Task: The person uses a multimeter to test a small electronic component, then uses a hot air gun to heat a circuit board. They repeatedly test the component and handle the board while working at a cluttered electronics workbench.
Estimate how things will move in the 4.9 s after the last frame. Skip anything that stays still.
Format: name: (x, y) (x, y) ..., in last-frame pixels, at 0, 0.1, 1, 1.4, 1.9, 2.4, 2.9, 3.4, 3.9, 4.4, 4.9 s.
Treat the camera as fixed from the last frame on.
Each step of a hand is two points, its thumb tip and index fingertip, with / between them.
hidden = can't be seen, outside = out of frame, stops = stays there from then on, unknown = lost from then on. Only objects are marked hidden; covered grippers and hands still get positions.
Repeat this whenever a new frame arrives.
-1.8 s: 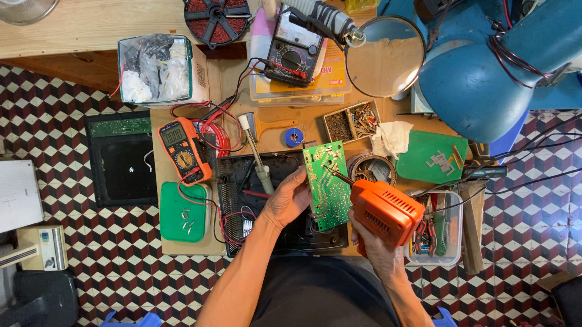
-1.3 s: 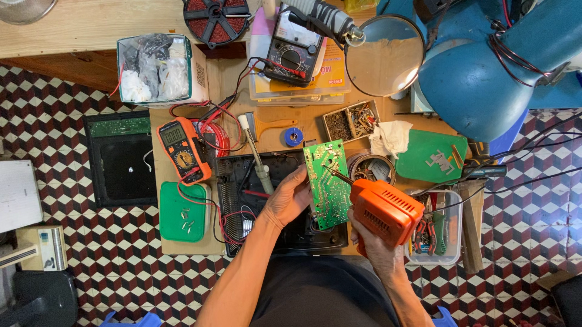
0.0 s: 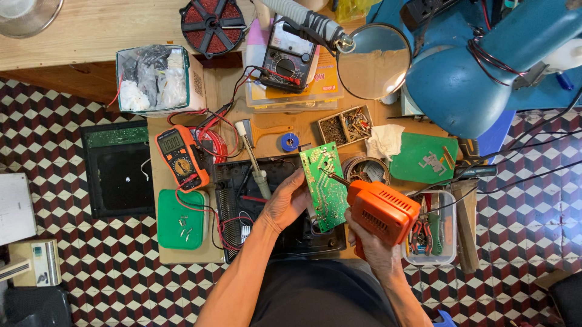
green circuit board: (325, 186) (324, 187) (322, 197) (312, 197) (311, 193) (314, 191) (316, 188) (320, 170) (331, 172) (329, 174) (325, 175)
orange soldering gun: (381, 212) (383, 212) (381, 129) (361, 118) (358, 125) (353, 120) (372, 128) (410, 168) (391, 194) (383, 192) (379, 195)
left hand: (300, 174)/(314, 165) (301, 174)/(314, 166) (293, 187)/(306, 179) (285, 188)/(297, 179) (283, 182)/(296, 174) (285, 180)/(298, 173) (287, 176)/(298, 170) (293, 157)/(307, 150) (306, 156)/(319, 150) (303, 157)/(317, 151) (301, 158)/(315, 154)
right hand: (347, 218)/(358, 199) (350, 217)/(357, 205) (372, 147)/(374, 124) (361, 131)/(360, 125) (361, 139)/(356, 131) (352, 137)/(343, 123) (362, 142)/(354, 126) (389, 183)/(391, 170) (357, 201)/(364, 193) (351, 202)/(353, 196) (348, 202)/(361, 185)

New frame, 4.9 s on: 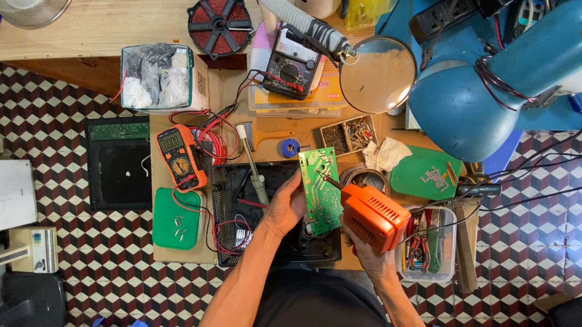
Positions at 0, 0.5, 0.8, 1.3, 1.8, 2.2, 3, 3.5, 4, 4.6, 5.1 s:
green circuit board: (321, 191) (321, 191) (321, 190) (320, 190) (320, 191) (322, 191) (325, 192) (323, 193) (318, 198) stops
orange soldering gun: (375, 216) (374, 217) (376, 217) (375, 218) (375, 217) (377, 217) (382, 221) (374, 218) (364, 214) (360, 213) (359, 213)
left hand: (298, 172)/(312, 168) (297, 172)/(313, 169) (297, 172)/(313, 169) (297, 172)/(312, 168) (297, 173)/(314, 170) (298, 173)/(313, 169) (300, 173)/(315, 171) (300, 173)/(312, 171) (297, 181)/(302, 177) stops
right hand: (343, 221)/(357, 203) (342, 221)/(348, 218) (343, 221)/(349, 217) (344, 222)/(350, 218) (344, 222)/(351, 216) (345, 223)/(351, 218) (347, 231)/(345, 226) (340, 227)/(345, 221) (335, 225)/(337, 218) (333, 223)/(337, 212) (332, 224)/(337, 212)

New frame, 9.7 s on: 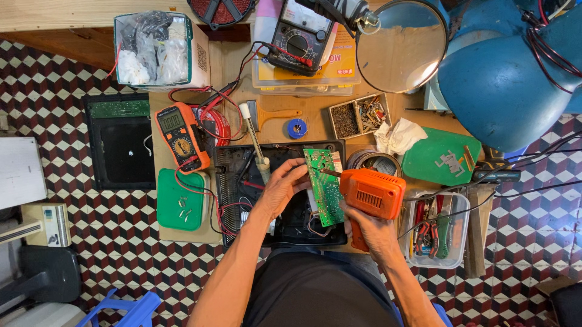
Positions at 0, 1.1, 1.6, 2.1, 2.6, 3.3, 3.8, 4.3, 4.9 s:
green circuit board: (325, 187) (327, 188) (332, 188) (348, 190) (346, 189) (347, 189) (343, 180) stops
orange soldering gun: (372, 195) (373, 197) (381, 199) (399, 206) (394, 208) (396, 206) (409, 223) (433, 168) (426, 159)
small black electronic component: hidden hidden hidden hidden hidden hidden hidden (321, 169) (330, 178)
left hand: (303, 168)/(308, 163) (305, 168)/(308, 163) (313, 168)/(315, 164) (342, 170)/(341, 162) (333, 167)/(334, 160) (335, 169)/(337, 163) (298, 162)/(295, 154) (305, 169)/(317, 166) (313, 177)/(327, 171)
right hand: (344, 208)/(345, 205) (346, 210)/(347, 204) (353, 208)/(354, 205) (371, 213)/(370, 212) (368, 214)/(371, 208) (369, 212)/(372, 206) (391, 227)/(403, 217) (448, 184)/(465, 169) (443, 178)/(458, 156)

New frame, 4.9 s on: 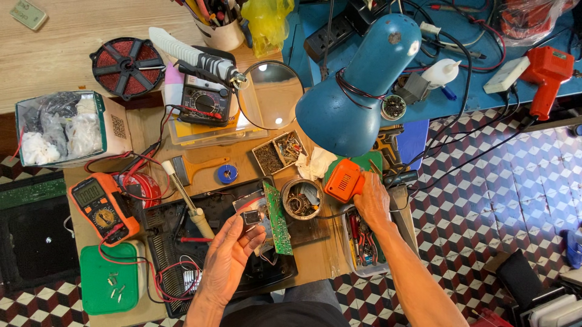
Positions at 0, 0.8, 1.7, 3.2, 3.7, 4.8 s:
small black electronic component: (252, 217) (240, 223) (144, 304) outside (52, 297) (111, 283)
red and black multimeter probes: (192, 239) (192, 239) (192, 239) (186, 216) (159, 271) (159, 288)
left hand: (235, 220)/(249, 211) (222, 227)/(238, 219) (129, 321)/(146, 303) outside/(19, 324) (39, 312)/(54, 277) (92, 299)/(111, 260)
right hand: (359, 194)/(364, 173) (341, 223)/(353, 202) (303, 258)/(297, 240) (181, 223)/(197, 224) (155, 280)/(170, 274) (155, 296)/(158, 273)

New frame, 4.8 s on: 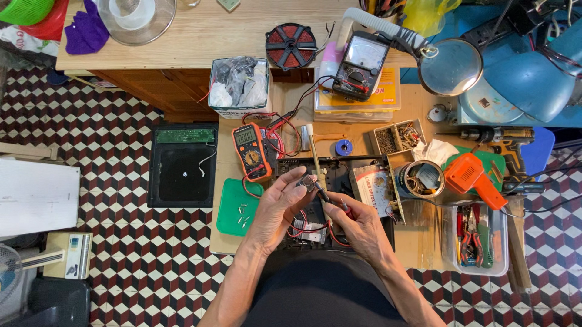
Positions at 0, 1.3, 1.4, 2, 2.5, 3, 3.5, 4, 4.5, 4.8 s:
red and black multimeter probes: (335, 203) (336, 206) (336, 207) (327, 196) (324, 201) (321, 200) (321, 201) (322, 201) (317, 200) (315, 199)
left hand: (302, 189)/(304, 171) (306, 188)/(311, 175) (305, 188)/(308, 175) (304, 192)/(302, 179) (306, 196)/(303, 183) (303, 195)/(300, 182) (304, 194)/(301, 181) (304, 195)/(301, 182) (300, 194)/(296, 182) (299, 193)/(296, 182)
right hand: (329, 208)/(322, 196) (331, 212)/(325, 199) (330, 212)/(326, 199) (327, 203)/(323, 191) (323, 203)/(316, 196) (321, 204)/(315, 194) (322, 204)/(315, 193) (322, 204)/(315, 193) (318, 200)/(311, 191) (318, 199)/(311, 191)

